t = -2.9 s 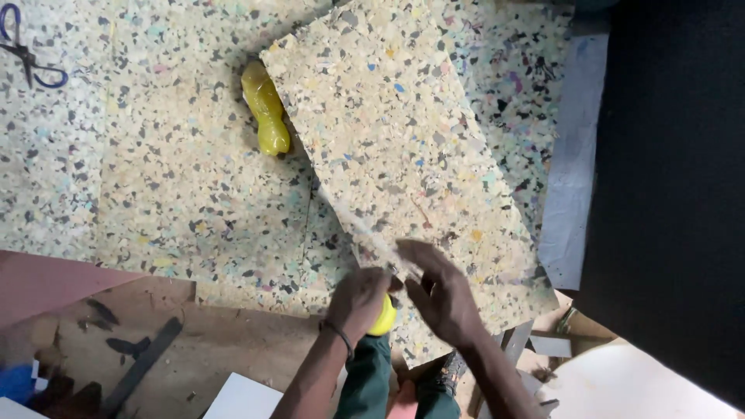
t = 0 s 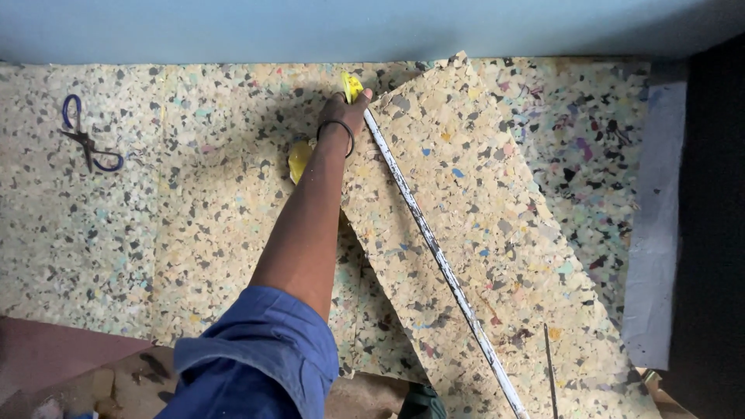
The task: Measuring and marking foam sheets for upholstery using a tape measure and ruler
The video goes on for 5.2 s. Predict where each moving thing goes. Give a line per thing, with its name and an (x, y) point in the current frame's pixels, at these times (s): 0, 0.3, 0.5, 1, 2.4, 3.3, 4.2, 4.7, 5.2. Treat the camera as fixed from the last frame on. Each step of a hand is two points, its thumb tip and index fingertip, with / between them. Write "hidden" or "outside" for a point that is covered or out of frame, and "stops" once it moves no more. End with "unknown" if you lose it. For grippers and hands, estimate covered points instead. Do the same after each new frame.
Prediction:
yellow tape measure: (353, 88) (354, 93) (364, 110) (464, 304) (475, 314) (355, 103) stops
hacksaw blade: hidden (557, 392) (559, 405) outside outside (502, 293) (403, 175) (534, 369) (480, 292)
left hand: (370, 91)/(353, 105) (359, 105)/(330, 83) (416, 190)/(383, 163) outside/(480, 342) (501, 340)/(448, 271) (505, 356)/(454, 261) (504, 355)/(451, 259) (512, 346)/(454, 258) (512, 347)/(453, 261)

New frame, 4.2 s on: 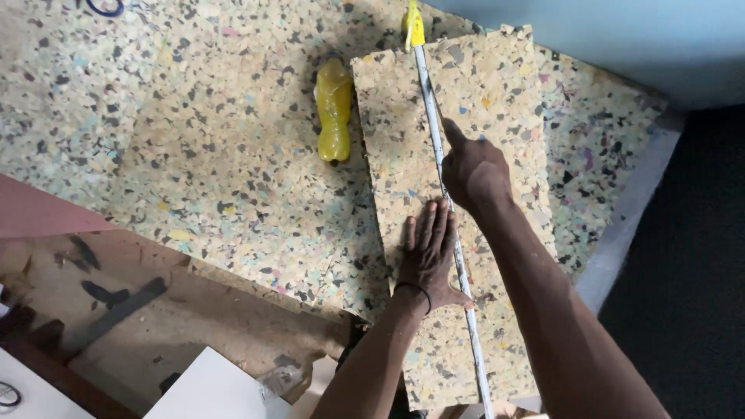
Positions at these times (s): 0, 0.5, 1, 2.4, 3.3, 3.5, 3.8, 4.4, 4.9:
yellow tape measure: (416, 27) (418, 35) (417, 29) (453, 247) (456, 240) (458, 250) (457, 247) (458, 255) (427, 49)
hacksaw blade: (442, 120) (492, 326) (478, 245) (496, 374) (489, 361) outside (481, 351) outside (501, 305)
left hand: (469, 310)/(453, 215) (475, 306)/(456, 215) (475, 307)/(457, 215) (468, 305)/(449, 213) (467, 304)/(452, 212) (468, 305)/(453, 214) (480, 349)/(465, 269) (478, 353)/(466, 274) (480, 362)/(467, 277)
right hand: (448, 156)/(441, 124) (512, 387)/(504, 331) (494, 290)/(484, 246) outside/(505, 379) outside/(497, 395) outside outside outside (506, 360)/(507, 315)

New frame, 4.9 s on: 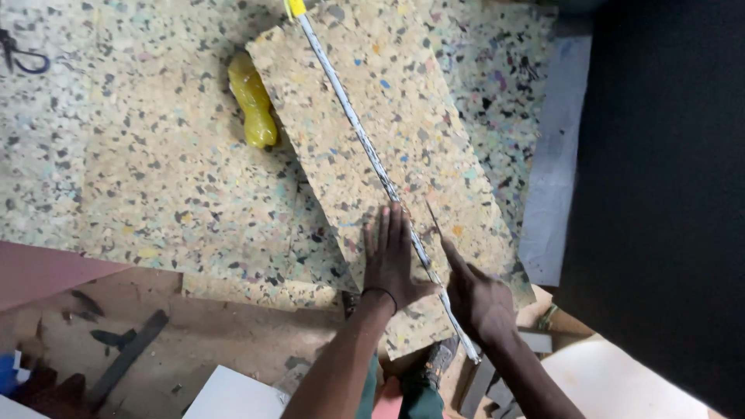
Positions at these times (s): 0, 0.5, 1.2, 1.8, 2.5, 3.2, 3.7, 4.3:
yellow tape measure: (296, 8) outside (309, 9) outside outside (324, 115) (447, 227) (518, 135)
hacksaw blade: (439, 230) (331, 46) (356, 107) (470, 275) (429, 218) (417, 229) (482, 246) (551, 134)
left hand: (440, 293)/(406, 215) (443, 291)/(403, 212) (444, 289)/(403, 209) (440, 277)/(401, 210) (324, 5)/outside (333, 106)/(323, 104) (457, 223)/(447, 221) (368, 147)/(320, 134)
right hand: (455, 281)/(445, 238) (353, 75)/(338, 47) (374, 135)/(368, 109) (485, 327)/(476, 277) (411, 250)/(430, 246) (406, 256)/(417, 266) (457, 252)/(465, 265) (509, 130)/(518, 140)

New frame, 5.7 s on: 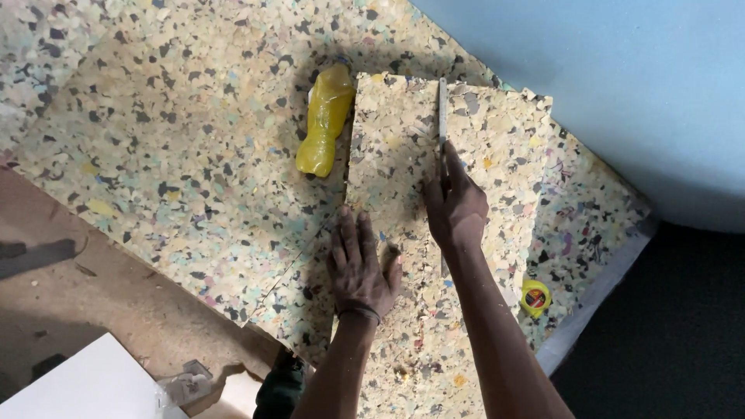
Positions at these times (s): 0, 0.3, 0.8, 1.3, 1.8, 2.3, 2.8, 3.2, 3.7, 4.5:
hacksaw blade: (443, 163) (443, 178) (469, 195) (471, 204) (443, 124) (434, 126) (431, 133) (429, 195) (430, 221) (423, 213)
left hand: (397, 250)/(364, 214) (394, 251)/(362, 215) (397, 251)/(361, 213) (399, 254)/(363, 214) (397, 252)/(365, 214) (394, 251)/(360, 215) (395, 251)/(361, 214) (395, 257)/(358, 217) (406, 221)/(345, 188) (409, 173)/(351, 170)
right hand: (427, 179)/(441, 144) (445, 177)/(444, 152) (468, 236)/(483, 172) (468, 213)/(481, 166) (443, 170)/(445, 129) (428, 174)/(431, 139) (424, 180)/(430, 141) (429, 250)/(434, 210) (417, 280)/(426, 231) (402, 271)/(418, 227)

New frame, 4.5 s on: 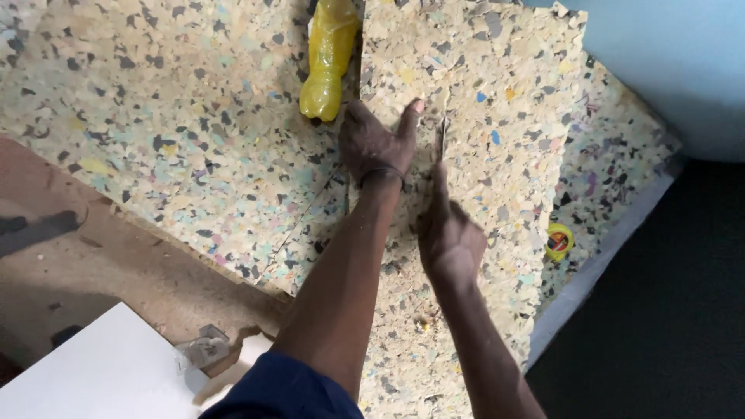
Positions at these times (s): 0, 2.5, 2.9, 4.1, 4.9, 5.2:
hacksaw blade: (443, 151) (447, 237) (444, 183) (441, 226) (440, 248) (439, 230)
left hand: (427, 108)/(363, 109) (418, 99)/(357, 103) (416, 96)/(349, 91) (417, 192)/(353, 171) stops
right hand: (422, 216)/(440, 166) (454, 284)/(446, 255) (447, 213)/(432, 186) (444, 266)/(431, 230) (440, 309)/(431, 274) (431, 313)/(440, 277)

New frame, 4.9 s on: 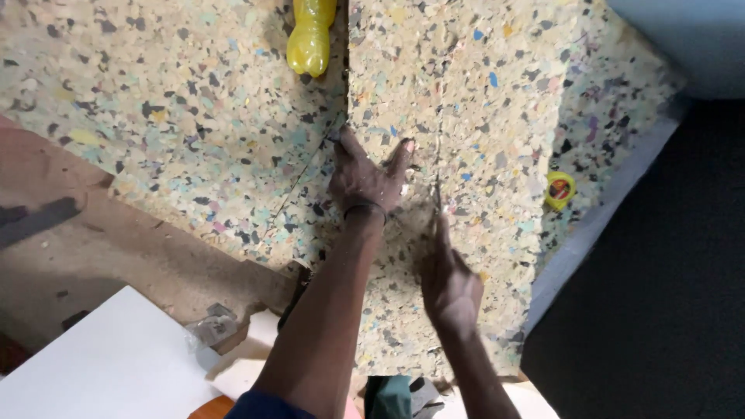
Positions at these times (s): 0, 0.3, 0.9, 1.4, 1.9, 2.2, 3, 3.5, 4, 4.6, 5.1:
hacksaw blade: (440, 203) (438, 183) (448, 236) (446, 227) (439, 212) (436, 251) (435, 281) (437, 291) (441, 279) (444, 343) (431, 325)
left hand: (412, 145)/(350, 131) (413, 144)/(350, 128) (436, 208)/(351, 180) (428, 200)/(351, 179) (422, 198)/(351, 178) (418, 199)/(350, 180) (410, 194)/(346, 183) (415, 205)/(345, 184) (424, 281)/(341, 249) (415, 281)/(354, 248) (415, 280)/(355, 247)
right hand: (442, 264)/(432, 230) (432, 268)/(440, 231) (457, 282)/(459, 238) (444, 281)/(443, 238) (425, 268)/(432, 227) (436, 302)/(436, 255) (428, 329)/(437, 290) (432, 348)/(440, 312) (436, 333)/(447, 299) (438, 376)/(451, 348) (426, 365)/(440, 336)

